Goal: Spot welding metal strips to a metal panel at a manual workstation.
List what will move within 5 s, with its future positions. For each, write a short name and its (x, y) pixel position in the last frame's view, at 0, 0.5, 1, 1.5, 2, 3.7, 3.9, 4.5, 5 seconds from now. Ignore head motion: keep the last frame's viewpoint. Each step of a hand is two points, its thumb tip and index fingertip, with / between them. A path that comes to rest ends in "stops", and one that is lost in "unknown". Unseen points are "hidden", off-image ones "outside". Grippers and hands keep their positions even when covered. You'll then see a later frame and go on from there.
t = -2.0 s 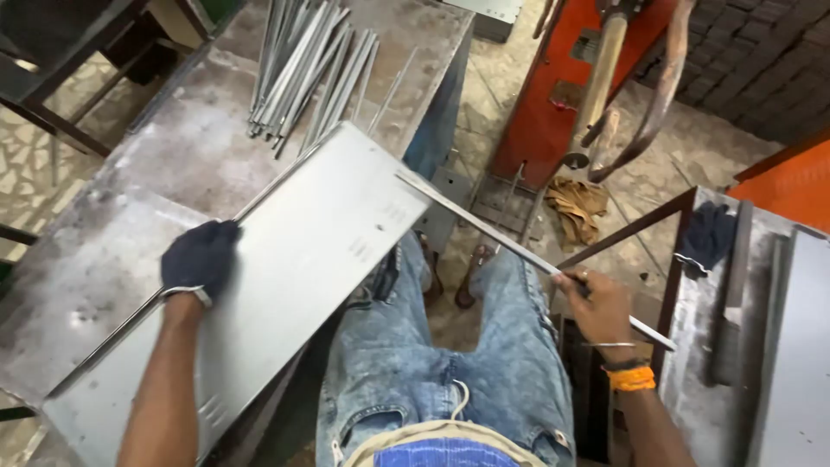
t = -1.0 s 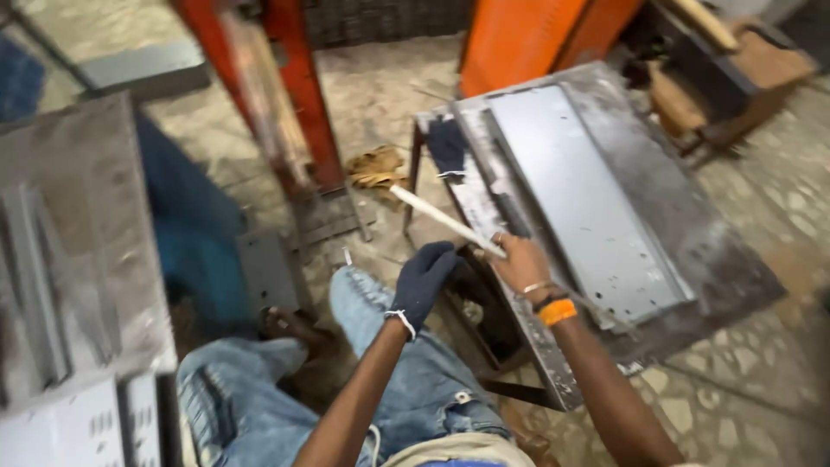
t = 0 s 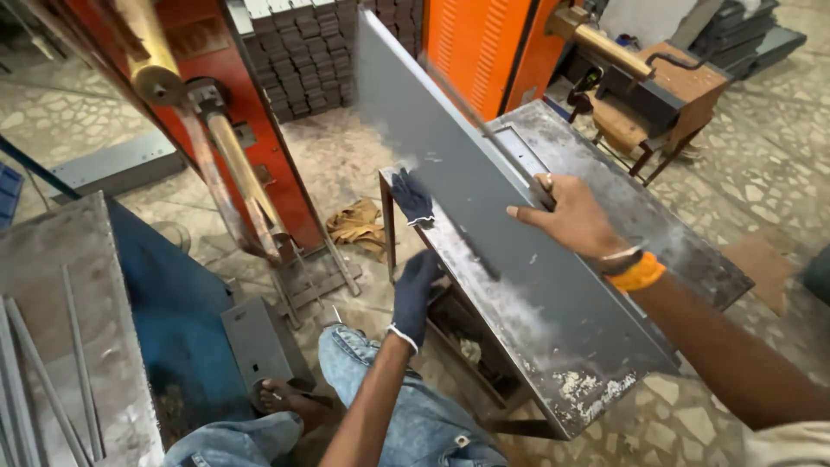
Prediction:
grey vented metal panel: (499, 214) (423, 178) (250, 296) (271, 285) (286, 283) (278, 297) (276, 296) (277, 293) (292, 277)
long metal guide bar: (525, 175) (605, 144) (532, 148) (275, 237) (266, 196) (227, 212) (236, 210) stops
thin metal strip: (82, 363) (82, 363) (82, 363) (82, 363) (82, 363) hidden (67, 376) (243, 223) (248, 219)
left hand: (428, 258)/(434, 254) (360, 299)/(347, 299) (271, 353)/(270, 322) (269, 352)/(265, 316) (182, 414)/(159, 413) unknown
right hand: (513, 212)/(544, 211) (598, 123)/(584, 144) (525, 149)/(516, 143) (268, 242)/(272, 226) (259, 199)/(261, 194) (225, 216)/(242, 202) (227, 214)/(260, 196) (254, 212)/(267, 208) (249, 221)/(243, 216)

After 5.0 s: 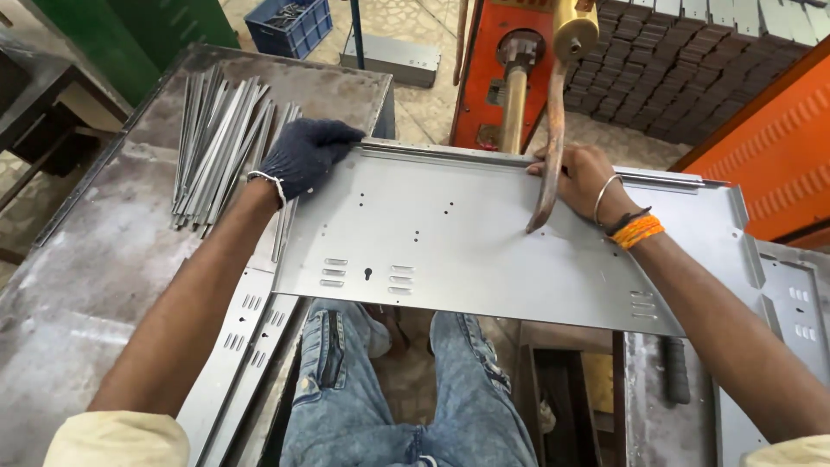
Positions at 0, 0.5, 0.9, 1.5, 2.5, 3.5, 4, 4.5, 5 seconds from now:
grey vented metal panel: (512, 236) (513, 237) (502, 238) (519, 286) (587, 307) (686, 327) (657, 321) (477, 292) (432, 284)
long metal guide bar: (532, 160) (527, 160) (529, 156) (552, 199) (610, 216) (695, 234) (674, 231) (514, 204) (468, 196)
thin metal strip: (519, 166) (517, 165) (522, 164) (549, 208) (609, 226) (699, 246) (677, 243) (517, 213) (474, 205)
left hand: (348, 148)/(360, 137) (351, 139)/(361, 118) (369, 145)/(368, 136) (377, 191)/(380, 182) (435, 203)/(440, 195) (520, 168)/(525, 185) (514, 192)/(497, 198) (366, 196)/(347, 183) (476, 211)/(460, 197)
right hand: (537, 173)/(533, 165) (530, 168)/(538, 161) (526, 164)/(532, 158) (554, 206)/(563, 207) (595, 221)/(624, 226) (677, 241)/(699, 243) (651, 241)/(669, 233) (598, 222)/(618, 220) (546, 222)/(562, 227)

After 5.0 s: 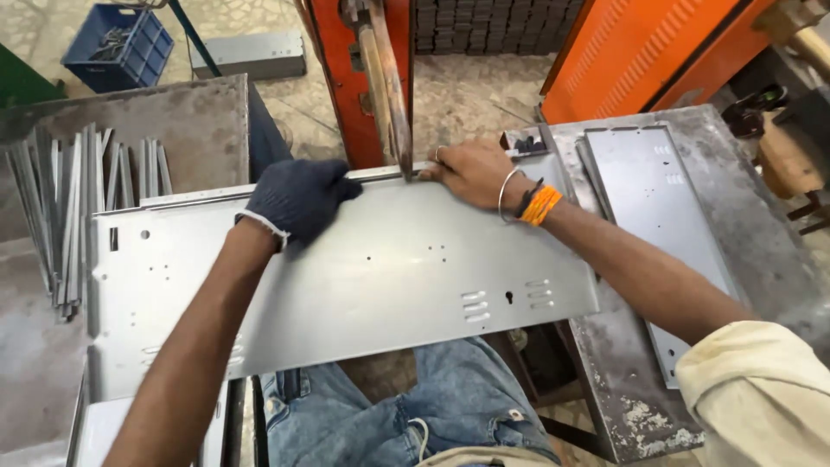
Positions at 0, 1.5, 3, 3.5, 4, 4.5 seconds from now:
grey vented metal panel: (344, 275) (241, 310) (325, 376) (289, 397) outside (130, 405)
long metal guide bar: (344, 176) (242, 200) (378, 278) (501, 246) (426, 305) (376, 316)
thin metal strip: (340, 185) (238, 209) (314, 301) (288, 308) outside hidden
left hand: (353, 188)/(337, 181) (282, 206)/(249, 214) (356, 310)/(331, 295) (304, 306)/(285, 312) outside (325, 303)/(341, 298)
right hand: (425, 173)/(444, 172) (444, 163)/(423, 154) (421, 279)/(417, 245) (532, 267)/(536, 249) (440, 315)/(445, 306) (404, 331)/(411, 322)

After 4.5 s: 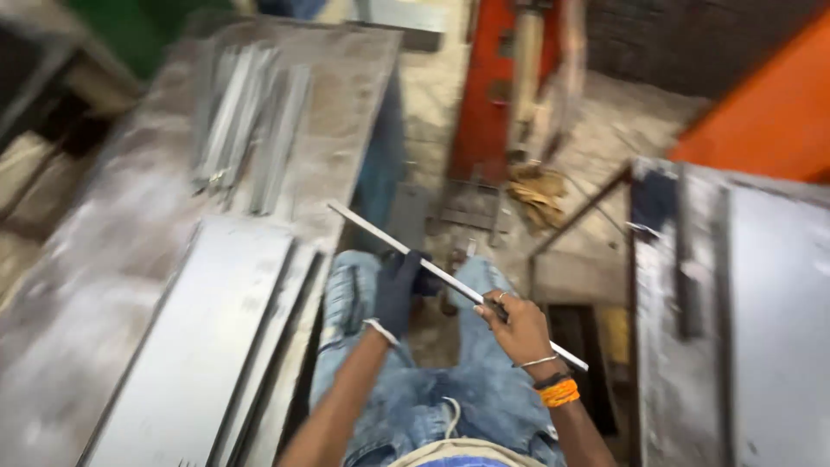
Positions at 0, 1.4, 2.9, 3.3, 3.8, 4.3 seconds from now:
grey vented metal panel: (785, 324) outside (717, 166) (741, 226) (607, 185) (575, 179)
long metal guide bar: (456, 285) outside (739, 267) (725, 269) (603, 251) (606, 235)
left hand: (416, 257)/(429, 258) (676, 275)/(673, 284) (680, 225)/(706, 243) (649, 217)/(684, 230) (581, 225)/(594, 232) (488, 220)/(501, 229)
right hand: (480, 309)/(488, 303) outside (700, 242)/(719, 225) (677, 251)/(697, 239) (582, 247)/(572, 231) (604, 231)/(601, 215)

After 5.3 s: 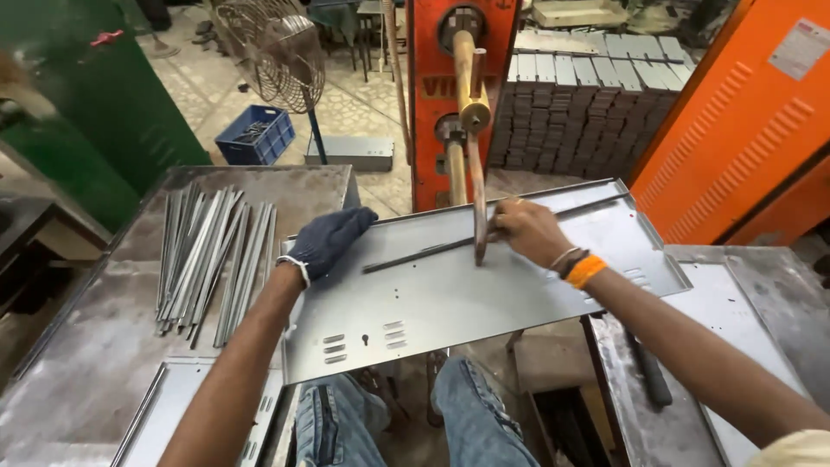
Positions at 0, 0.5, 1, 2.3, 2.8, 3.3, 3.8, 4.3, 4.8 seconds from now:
grey vented metal panel: (473, 279) (481, 275) (497, 278) (484, 284) (467, 280) (481, 277) (488, 287) stops
long metal guide bar: (493, 235) (487, 207) (510, 211) (495, 212) (472, 207) (487, 209) (496, 215) (492, 210) (489, 211)
thin metal strip: (271, 246) (271, 246) (271, 246) (193, 217) (352, 269) (480, 218) (488, 220) (485, 217) (481, 217)
left hand: (365, 219)/(367, 217) (365, 220)/(367, 212) (371, 207)/(368, 197) (160, 371)/(170, 358) (207, 287)/(217, 279) (358, 221)/(347, 213) (347, 223)/(342, 222) (341, 209)/(346, 200) (336, 201)/(344, 191)
right hand: (490, 237)/(497, 230) (480, 213)/(484, 200) (505, 216)/(508, 211) (501, 213)/(502, 211) (484, 205)/(488, 204) (497, 216)/(493, 209) (508, 218)/(501, 213) (504, 215)/(498, 208) (504, 217)/(509, 217)

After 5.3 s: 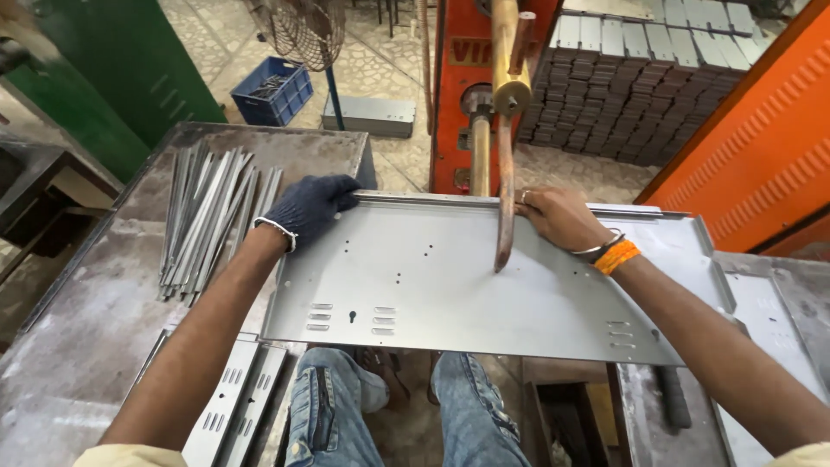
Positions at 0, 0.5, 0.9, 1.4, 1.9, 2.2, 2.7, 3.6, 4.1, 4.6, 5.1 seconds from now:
grey vented metal panel: (493, 278) (488, 280) (481, 334) (504, 324) (570, 351) (575, 354) (654, 365) (483, 332) (458, 334) (420, 330) (405, 332)
long metal guide bar: (506, 201) (503, 201) (502, 245) (529, 237) (594, 261) (599, 266) (650, 272) (481, 241) (472, 247) (439, 239) (424, 243)
thin metal strip: (497, 208) (493, 209) (494, 251) (519, 244) (584, 268) (590, 272) (643, 281) (474, 251) (466, 254) (434, 246) (419, 250)
left hand: (350, 201)/(355, 190) (339, 212)/(348, 199) (330, 251)/(343, 237) (351, 247)/(360, 234) (416, 248)/(421, 238) (432, 245)/(429, 239) (476, 222)/(483, 219) (327, 246)/(317, 250) (336, 252)/(322, 236) (422, 255)/(411, 236) (467, 261)/(435, 259)
right hand: (521, 208)/(527, 210) (540, 209)/(555, 212) (543, 253)/(561, 257) (550, 251)/(565, 244) (598, 268)/(613, 267) (605, 270)/(618, 267) (653, 276)/(680, 279) (602, 255)/(607, 249) (580, 256)/(589, 256) (563, 259)/(579, 264) (548, 263)/(564, 267)

